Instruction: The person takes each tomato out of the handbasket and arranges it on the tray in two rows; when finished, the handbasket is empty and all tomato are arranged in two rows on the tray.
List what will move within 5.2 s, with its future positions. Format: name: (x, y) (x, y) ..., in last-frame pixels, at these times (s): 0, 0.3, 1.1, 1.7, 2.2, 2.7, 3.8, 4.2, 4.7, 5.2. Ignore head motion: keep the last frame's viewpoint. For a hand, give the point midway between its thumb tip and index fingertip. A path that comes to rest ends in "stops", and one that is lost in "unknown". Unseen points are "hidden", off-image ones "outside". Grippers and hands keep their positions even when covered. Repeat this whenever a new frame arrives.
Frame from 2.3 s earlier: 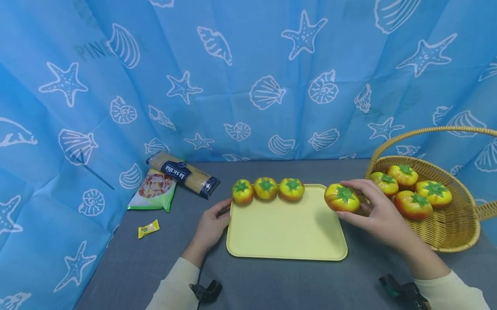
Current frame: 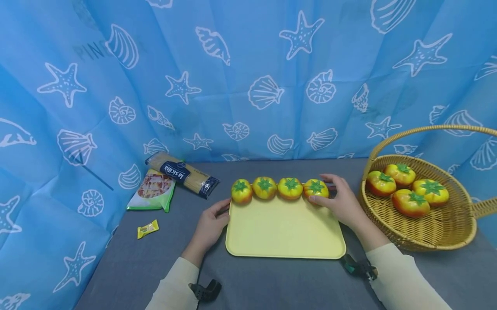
right hand: (321, 186) (322, 185) (377, 158) (426, 156) (453, 155) (453, 160) (410, 182) (403, 193) (405, 193) (411, 187)

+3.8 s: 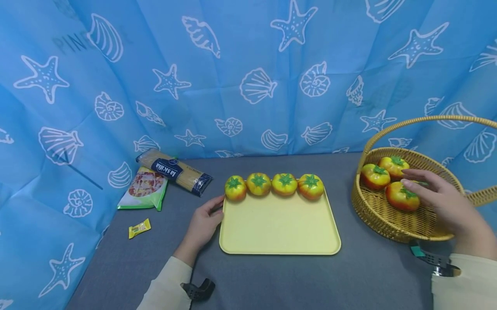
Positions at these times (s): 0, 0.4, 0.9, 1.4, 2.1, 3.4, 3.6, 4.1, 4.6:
yellow-red tomato: (402, 196) (400, 197) (402, 196) (407, 189) (406, 179) (370, 173) (360, 176) (330, 185) (301, 200)
right hand: (405, 177) (397, 187) (399, 187) (406, 181) (405, 172) (371, 174) (360, 176) (329, 187) (300, 202)

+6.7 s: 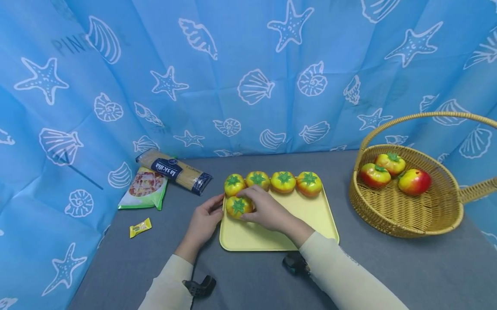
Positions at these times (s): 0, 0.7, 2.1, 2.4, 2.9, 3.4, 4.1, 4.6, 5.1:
right hand: (244, 207) (246, 205) (357, 173) (384, 163) (407, 156) (408, 158) (397, 152) (385, 163) (370, 180)

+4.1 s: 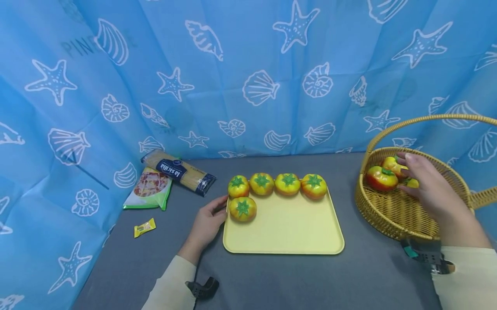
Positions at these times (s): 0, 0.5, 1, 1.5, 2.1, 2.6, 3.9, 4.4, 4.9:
yellow-red tomato: (381, 179) (380, 178) (378, 185) (379, 182) (382, 173) (379, 173) (307, 200) (287, 207) (274, 209)
right hand: (405, 155) (392, 166) (377, 184) (380, 178) (385, 170) (379, 170) (309, 199) (289, 207) (277, 209)

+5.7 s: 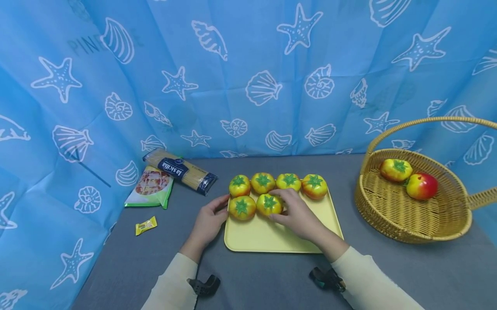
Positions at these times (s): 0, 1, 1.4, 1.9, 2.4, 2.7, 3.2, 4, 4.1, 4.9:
right hand: (274, 205) (286, 196) (305, 183) (336, 167) (363, 157) (382, 154) (417, 148) (449, 151) (449, 154) (443, 165)

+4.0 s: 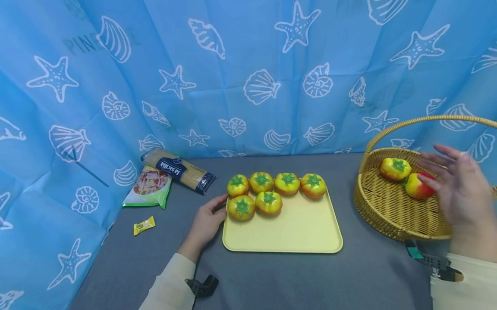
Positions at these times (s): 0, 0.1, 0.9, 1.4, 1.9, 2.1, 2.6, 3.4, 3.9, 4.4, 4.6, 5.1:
yellow-red tomato: (420, 185) (420, 185) (420, 185) (419, 184) (409, 186) (409, 188) (411, 189) (417, 178) (418, 167) (408, 162) (394, 164) (362, 171)
right hand: (448, 150) (448, 153) (442, 164) (426, 173) (417, 182) (414, 186) (415, 187) (425, 174) (422, 164) (411, 159) (397, 162) (365, 172)

